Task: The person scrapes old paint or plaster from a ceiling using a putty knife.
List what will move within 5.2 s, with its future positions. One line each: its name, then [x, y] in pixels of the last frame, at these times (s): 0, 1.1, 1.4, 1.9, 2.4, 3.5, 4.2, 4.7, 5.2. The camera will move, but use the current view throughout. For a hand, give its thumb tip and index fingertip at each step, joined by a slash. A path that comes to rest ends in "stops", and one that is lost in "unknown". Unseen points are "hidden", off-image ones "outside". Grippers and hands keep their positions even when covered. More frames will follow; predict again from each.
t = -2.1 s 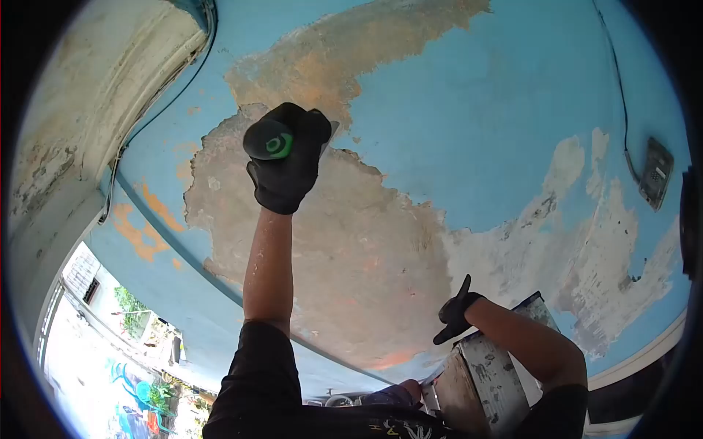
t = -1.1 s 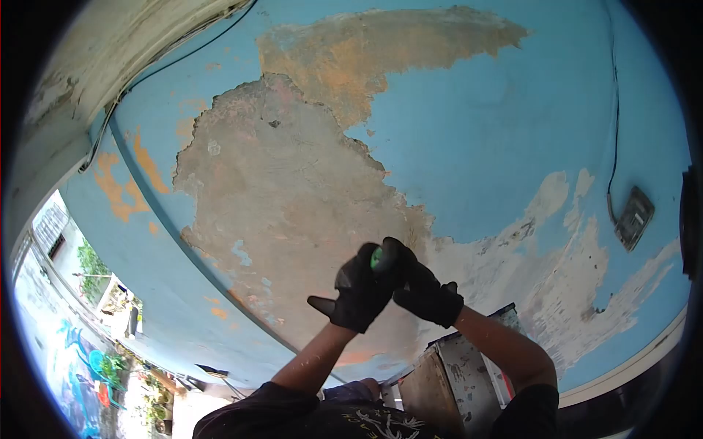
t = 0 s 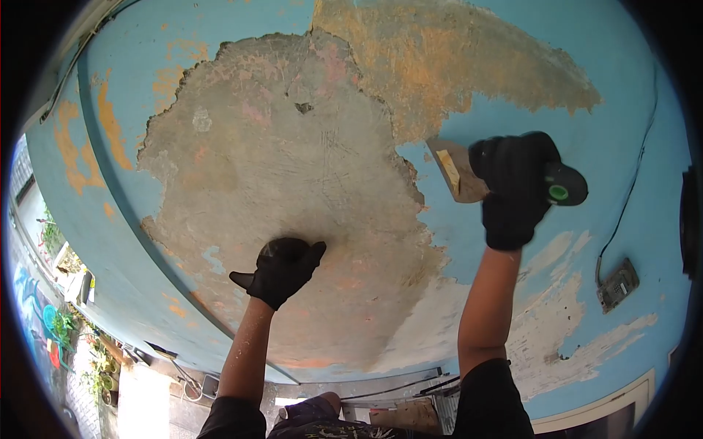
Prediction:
putty knife with black and green handle: [494, 176] [508, 192] [495, 178] [477, 177] [490, 181] [493, 193] [487, 187] [390, 326] [373, 314]
left hand: [322, 248]/[311, 264] [320, 246]/[312, 262] [320, 248]/[312, 263] [319, 247]/[311, 261] [320, 248]/[312, 263] [318, 247]/[310, 261] [319, 246]/[311, 260] [328, 291]/[329, 282] [400, 330]/[398, 306]
right hand: [587, 218]/[565, 221] [565, 169]/[548, 187] [563, 168]/[549, 182] [541, 146]/[520, 180] [534, 162]/[527, 172] [546, 161]/[525, 195] [536, 154]/[524, 188] [364, 345]/[352, 314] [396, 345]/[391, 319]

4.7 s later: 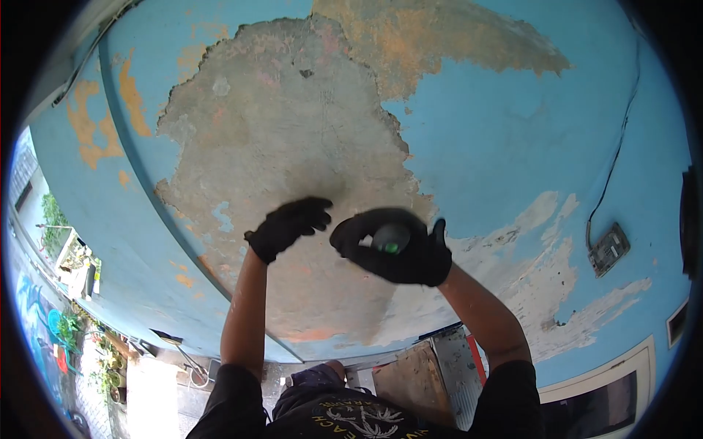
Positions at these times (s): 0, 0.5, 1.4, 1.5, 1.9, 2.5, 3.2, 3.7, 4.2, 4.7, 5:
putty knife with black and green handle: [382, 239] [368, 234] [396, 70] [407, 83] [400, 78] [395, 80] [404, 79] [400, 75] [417, 79] [413, 76] [376, 203]
left hand: [328, 227]/[329, 222] [392, 250]/[389, 227] [428, 87]/[429, 81] [425, 86]/[427, 81] [427, 90]/[428, 90] [419, 89]/[420, 90] [435, 90]/[433, 87] [420, 87]/[426, 78] [444, 89]/[432, 93] [438, 90]/[429, 93] [402, 206]/[396, 202]
right hand: [361, 257]/[349, 231] [391, 278]/[385, 253] [383, 304]/[391, 302] [383, 306]/[391, 304] [383, 306]/[390, 302] [384, 305]/[391, 301] [382, 305]/[391, 302] [384, 305]/[392, 303] [385, 306]/[392, 302] [385, 306]/[392, 303] [382, 282]/[383, 257]

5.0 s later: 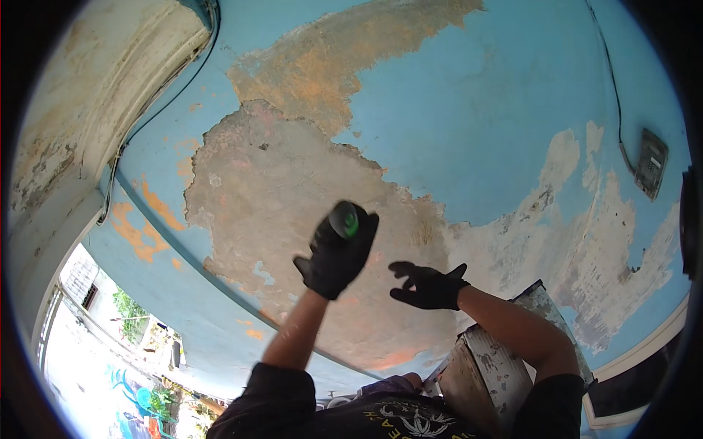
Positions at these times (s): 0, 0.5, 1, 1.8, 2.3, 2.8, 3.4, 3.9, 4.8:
putty knife with black and green handle: [345, 227] [404, 254] [351, 125] [353, 126] [358, 130] [348, 131] [347, 133] [340, 139] [334, 142]
left hand: [370, 221]/[364, 220] [355, 263]/[342, 259] [326, 239]/[326, 257] stops
right hand: [398, 293]/[398, 269] [406, 210]/[403, 216] [367, 80]/[356, 95] [372, 75]/[378, 115] [380, 79]/[384, 117] [364, 83]/[368, 116] [369, 82]/[376, 114] [357, 97]/[369, 129] [351, 97]/[347, 123]

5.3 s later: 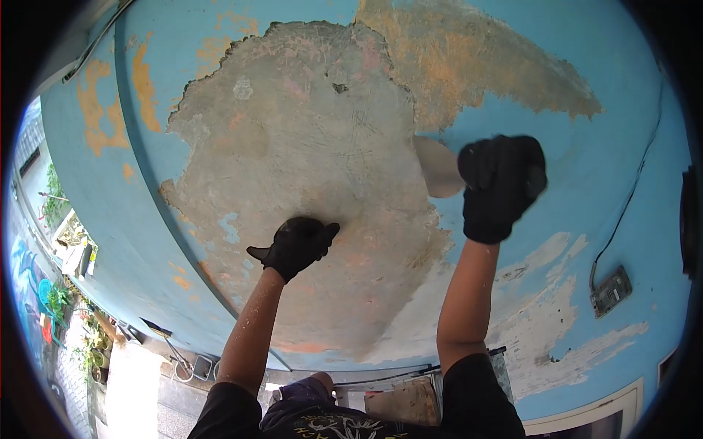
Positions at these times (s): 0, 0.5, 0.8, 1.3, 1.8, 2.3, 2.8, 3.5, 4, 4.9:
putty knife with black and green handle: [475, 171] [400, 327] [385, 367] [373, 371] [453, 126] [454, 122] [449, 124] [446, 113] [448, 112] [401, 296]
left hand: [336, 226]/[323, 249] [335, 228]/[324, 247] [339, 284]/[349, 280] [383, 392]/[390, 362] [497, 109]/[480, 121] [484, 127]/[474, 124] [467, 128]/[469, 122] [473, 117]/[465, 116] [474, 117]/[471, 109] [425, 292]/[419, 295]
right hand: [529, 131]/[506, 165] [380, 334]/[377, 326] [376, 361]/[370, 359] [370, 369]/[347, 354] [409, 338]/[413, 329] [403, 337]/[408, 327] stops

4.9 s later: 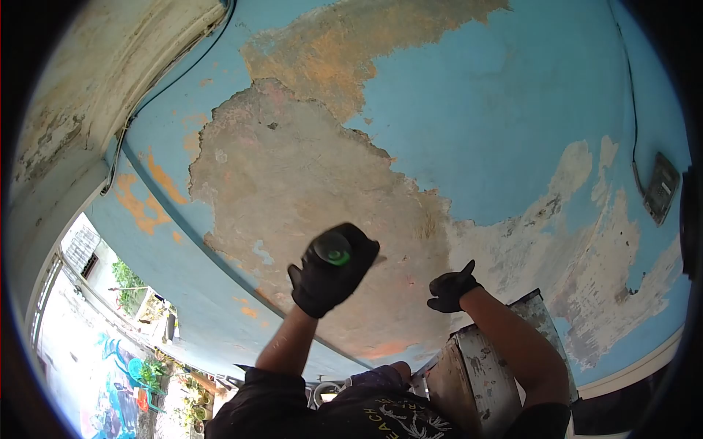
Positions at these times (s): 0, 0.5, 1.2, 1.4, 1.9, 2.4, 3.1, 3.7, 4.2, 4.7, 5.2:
putty knife with black and green handle: [345, 254] [383, 311] [387, 319] [390, 320] [395, 322] [390, 310] [381, 140] [381, 110] [383, 111] [387, 114] [402, 110]
left hand: [369, 247]/[364, 250] [395, 313]/[390, 310] [398, 322]/[395, 326] [400, 324]/[397, 325] [407, 325]/[402, 318] [405, 316]/[398, 305] [327, 222]/[328, 237] [329, 221]/[329, 239] stops

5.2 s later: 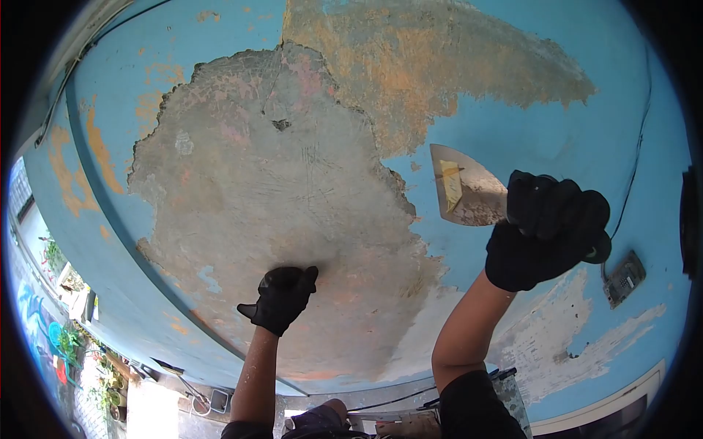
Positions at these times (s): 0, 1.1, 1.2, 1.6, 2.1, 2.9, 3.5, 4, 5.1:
putty knife with black and green handle: [516, 205] [477, 192] [460, 198] [505, 202] [499, 206] [512, 212] [512, 221] [515, 230] [517, 246]
left hand: [315, 270]/[311, 293] [314, 271]/[309, 290] [315, 270]/[309, 290] [309, 311]/[310, 316] [292, 430]/[291, 424] [279, 424]/[285, 430] [289, 434]/[275, 432] [294, 434]/[285, 429] [288, 428]/[279, 427]
right hand: [614, 231]/[568, 230] [564, 201]/[530, 216] [538, 177]/[506, 195] [604, 212]/[549, 221] [564, 170]/[538, 190] [585, 182]/[558, 208] [570, 189]/[556, 211] [563, 198]/[555, 211] [561, 212]/[555, 225]

